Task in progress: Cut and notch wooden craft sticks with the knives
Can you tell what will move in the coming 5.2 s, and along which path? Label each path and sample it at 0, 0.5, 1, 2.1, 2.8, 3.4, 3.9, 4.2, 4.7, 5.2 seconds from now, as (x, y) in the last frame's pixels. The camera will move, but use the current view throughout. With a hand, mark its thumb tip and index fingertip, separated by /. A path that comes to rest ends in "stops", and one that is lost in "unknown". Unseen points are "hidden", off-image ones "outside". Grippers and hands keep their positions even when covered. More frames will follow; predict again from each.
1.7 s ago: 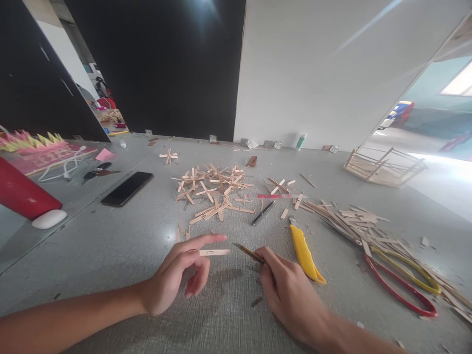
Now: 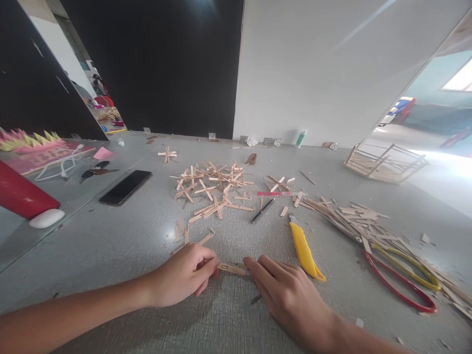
notched wooden craft stick: (229, 268) (229, 269) (229, 268) (212, 230) (223, 243) (235, 274) (234, 288) (240, 292) (231, 295) (231, 299)
slim black and yellow craft knife: (246, 267) (245, 272) hidden (248, 258) (247, 256) (241, 236) stops
large yellow utility knife: (304, 250) (304, 250) (304, 250) (304, 250) (304, 250) (294, 227) (301, 241) (293, 204) (297, 267) (290, 278)
left hand: (221, 258)/(211, 284) (225, 261)/(211, 284) (225, 261)/(212, 285) (210, 239)/(212, 253) (217, 243)/(213, 264) (231, 280)/(227, 295) (213, 279)/(244, 285) (215, 305)/(254, 308) (236, 336)/(248, 275) (234, 331)/(248, 273)
right hand: (256, 274)/(244, 269) (256, 279)/(245, 274) (262, 282)/(244, 266) (260, 269)/(247, 252) (258, 265)/(246, 253) (305, 241)/(275, 224) (312, 226)/(300, 226) (294, 221)/(296, 224) (248, 272)/(251, 283) (243, 274)/(240, 285)

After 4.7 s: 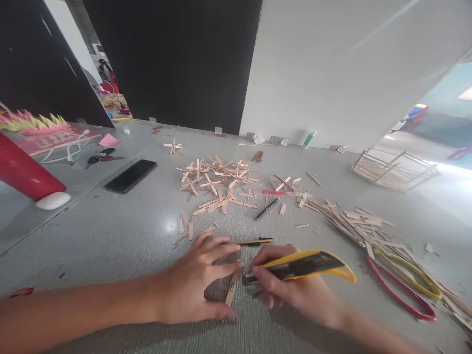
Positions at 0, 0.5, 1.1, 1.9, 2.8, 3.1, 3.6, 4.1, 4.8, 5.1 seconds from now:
large yellow utility knife: (302, 266) (294, 277) (295, 286) (296, 291) (296, 288) (294, 284) (292, 287) (295, 291) (301, 290) (297, 288)
left hand: (236, 327)/(250, 270) (234, 323)/(250, 269) (238, 322)/(249, 269) (239, 310)/(249, 275) (239, 313)/(252, 277) (238, 314)/(252, 279) (238, 314)/(252, 273) stops
right hand: (252, 268)/(254, 279) (246, 269)/(242, 279) (245, 278)/(244, 287) (238, 273)/(248, 290) (239, 273)/(253, 292) (238, 270)/(252, 289) (236, 273)/(250, 290) stops

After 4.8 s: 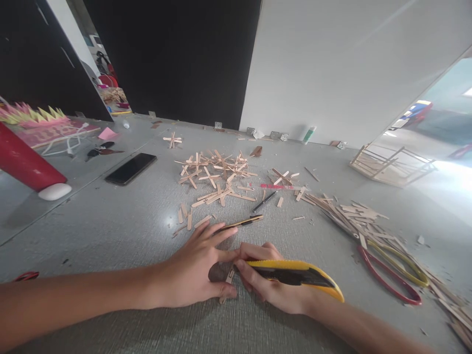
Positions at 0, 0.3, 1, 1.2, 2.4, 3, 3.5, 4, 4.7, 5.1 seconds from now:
notched wooden craft stick: (230, 276) (230, 277) (230, 277) (230, 277) (231, 273) (222, 266) (222, 230) (231, 258) (238, 272) (218, 227)
slim black and yellow craft knife: (244, 222) (244, 222) (244, 222) (244, 222) (244, 222) (244, 222) (249, 214) (260, 231) (259, 229) (266, 220)
large yellow utility knife: (294, 274) (290, 273) (289, 279) (290, 277) (295, 275) (272, 277) (291, 239) stops
left hand: (236, 296)/(250, 259) (235, 297)/(250, 259) (236, 296)/(246, 264) (235, 296)/(246, 264) (232, 298)/(241, 247) (220, 264)/(225, 265) (214, 233)/(212, 244) (230, 264)/(245, 245) (238, 284)/(243, 301) (218, 234)/(209, 254)
right hand: (236, 260)/(247, 278) (235, 261)/(245, 277) (232, 266)/(241, 277) (233, 265)/(242, 278) (239, 260)/(246, 274) (269, 240)/(250, 230) (257, 237)/(241, 222) (275, 236)/(263, 230) (275, 235)/(261, 232) (277, 232)/(268, 223)

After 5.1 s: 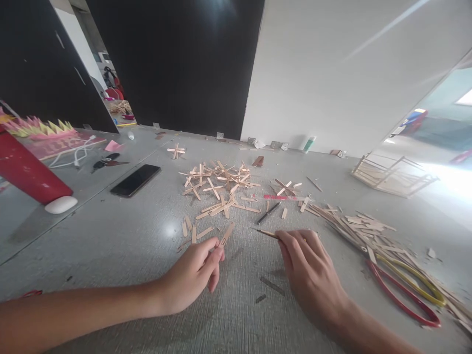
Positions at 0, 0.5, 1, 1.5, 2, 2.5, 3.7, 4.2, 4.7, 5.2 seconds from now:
notched wooden craft stick: (223, 241) (228, 248) (228, 248) (227, 248) (229, 247) (233, 252) (222, 239) stops
slim black and yellow craft knife: (272, 235) (245, 263) (242, 264) (240, 263) (242, 264) (235, 260) (232, 250) (227, 239) (237, 243) (235, 241)
left hand: (224, 248)/(215, 271) (226, 252)/(222, 276) (226, 254)/(218, 280) (226, 253)/(219, 279) (229, 256)/(219, 279) (228, 260)/(217, 279) (224, 247)/(217, 265) stops
right hand: (283, 246)/(274, 237) (267, 294)/(249, 262) (265, 298)/(246, 265) (265, 299)/(245, 265) (267, 296)/(245, 262) (271, 284)/(256, 288) (243, 262)/(233, 266) (242, 236)/(241, 250) (243, 242)/(238, 255) (246, 238)/(239, 251)

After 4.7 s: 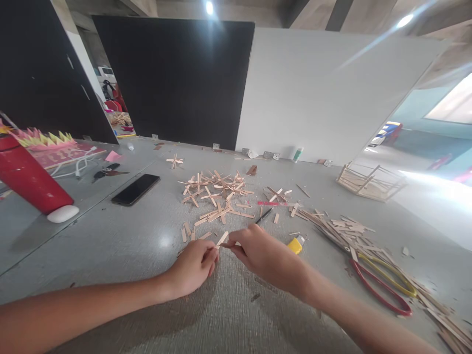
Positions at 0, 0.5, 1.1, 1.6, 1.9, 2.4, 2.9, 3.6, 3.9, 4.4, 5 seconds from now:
slim black and yellow craft knife: (233, 246) (231, 244) (224, 241) (229, 255) (230, 253) (231, 252) (231, 255) stops
left hand: (220, 249)/(214, 267) (222, 250)/(214, 267) (222, 252)/(213, 268) (222, 247)/(216, 265) (219, 246)/(219, 261) (218, 245)/(220, 261) (219, 246)/(220, 254) (218, 247)/(218, 256) stops
right hand: (238, 245)/(234, 257) (241, 241)/(234, 254) (233, 238)/(231, 245) (242, 276)/(229, 255) (247, 278)/(233, 252) (249, 276)/(236, 252) (247, 278)/(233, 255) (246, 276)/(232, 255) stops

